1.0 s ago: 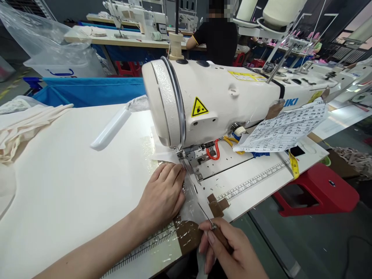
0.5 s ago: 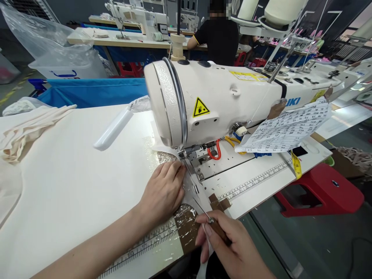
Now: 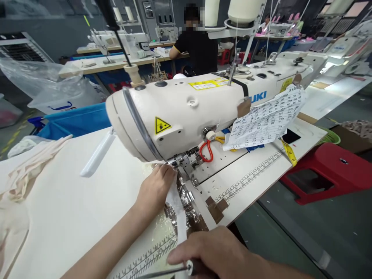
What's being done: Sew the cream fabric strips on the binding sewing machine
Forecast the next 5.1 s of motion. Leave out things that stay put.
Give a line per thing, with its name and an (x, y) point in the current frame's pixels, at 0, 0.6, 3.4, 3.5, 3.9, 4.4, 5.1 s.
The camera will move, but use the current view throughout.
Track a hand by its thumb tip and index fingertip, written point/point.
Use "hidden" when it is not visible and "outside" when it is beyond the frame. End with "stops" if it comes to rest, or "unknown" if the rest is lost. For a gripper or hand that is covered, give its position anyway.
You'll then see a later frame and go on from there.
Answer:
wooden-handled awl: (197, 203) (189, 182) hidden (220, 233) (214, 218) (205, 204) (197, 193)
sheer cream fabric strip: (177, 209) (184, 191) (200, 231) (202, 234) (199, 226) (193, 219) (188, 214)
left hand: (167, 178)/(175, 175) (172, 176)/(174, 173) (170, 187)/(180, 175) (171, 184)/(179, 174) stops

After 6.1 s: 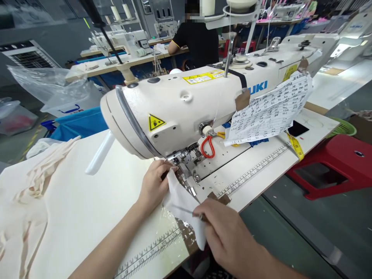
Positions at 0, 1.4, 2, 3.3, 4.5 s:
wooden-handled awl: (199, 216) (191, 178) (188, 176) (188, 177) (190, 182)
sheer cream fabric strip: (181, 203) (178, 190) (178, 190) (178, 190) (181, 198)
left hand: (174, 168)/(175, 172) (173, 168)/(174, 169) (173, 169)/(174, 170) (172, 169)/(174, 169) (169, 175)/(182, 172)
right hand: (209, 220)/(194, 222) (194, 185)/(189, 181) (194, 186)/(189, 180) (192, 186)/(188, 179) (196, 189)/(191, 180)

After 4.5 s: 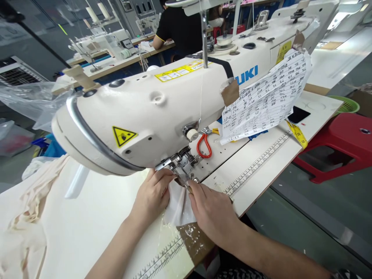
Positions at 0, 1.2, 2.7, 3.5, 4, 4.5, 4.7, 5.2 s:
wooden-handled awl: (188, 188) (207, 221) (194, 204) (221, 199) (220, 198) (221, 197) (211, 196) (187, 211)
sheer cream fabric strip: (179, 206) (196, 225) (180, 207) (164, 177) (159, 176) (154, 173) (151, 169) (145, 166)
left hand: (164, 183)/(177, 178) (178, 197)/(178, 176) (165, 190)/(174, 175) (181, 200)/(181, 181) (182, 204)/(182, 182) (181, 202)/(180, 180) (179, 198)/(178, 177) (173, 191)/(174, 176)
right hand: (194, 195)/(188, 185) (218, 223)/(203, 214) (198, 210)/(187, 202) (217, 201)/(209, 198) (218, 201)/(209, 196) (217, 202)/(209, 193) (213, 203)/(204, 187) (182, 205)/(175, 200)

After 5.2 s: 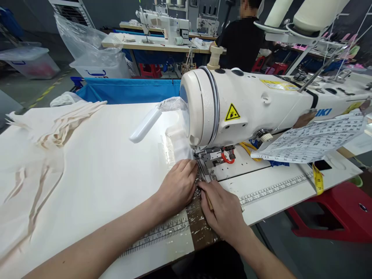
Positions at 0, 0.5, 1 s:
wooden-handled awl: (208, 198) (199, 187) (248, 252)
left hand: (196, 177)/(199, 165) (194, 175)/(198, 163) (191, 168)/(195, 160)
right hand: (204, 192)/(197, 185) (205, 191)/(198, 180) (242, 253)/(233, 248)

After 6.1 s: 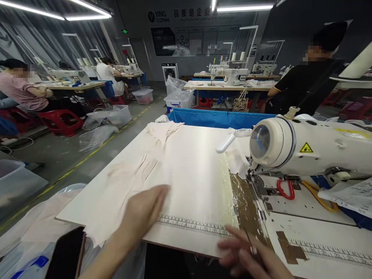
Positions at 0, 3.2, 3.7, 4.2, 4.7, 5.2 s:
wooden-handled awl: hidden hidden hidden outside (306, 273) hidden
sheer cream fabric strip: hidden (272, 239) (275, 236) (271, 227) (273, 228) (262, 235)
left hand: (162, 194)/(167, 191) (254, 203)/(254, 190) (255, 206)/(257, 193) (255, 205)/(257, 192) (251, 199)/(253, 190) (247, 198)/(252, 189)

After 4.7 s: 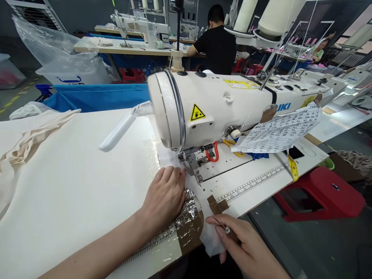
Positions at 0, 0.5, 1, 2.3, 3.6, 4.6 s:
wooden-handled awl: (227, 229) hidden hidden (207, 270) (195, 176) (201, 193)
sheer cream fabric strip: (202, 203) (194, 216) (194, 211) (184, 202) (183, 178) (192, 184)
left hand: (181, 184)/(184, 171) (177, 185)/(182, 171) (179, 178)/(182, 164) (179, 165)/(180, 167) (179, 167)/(180, 166) (180, 172)/(186, 171)

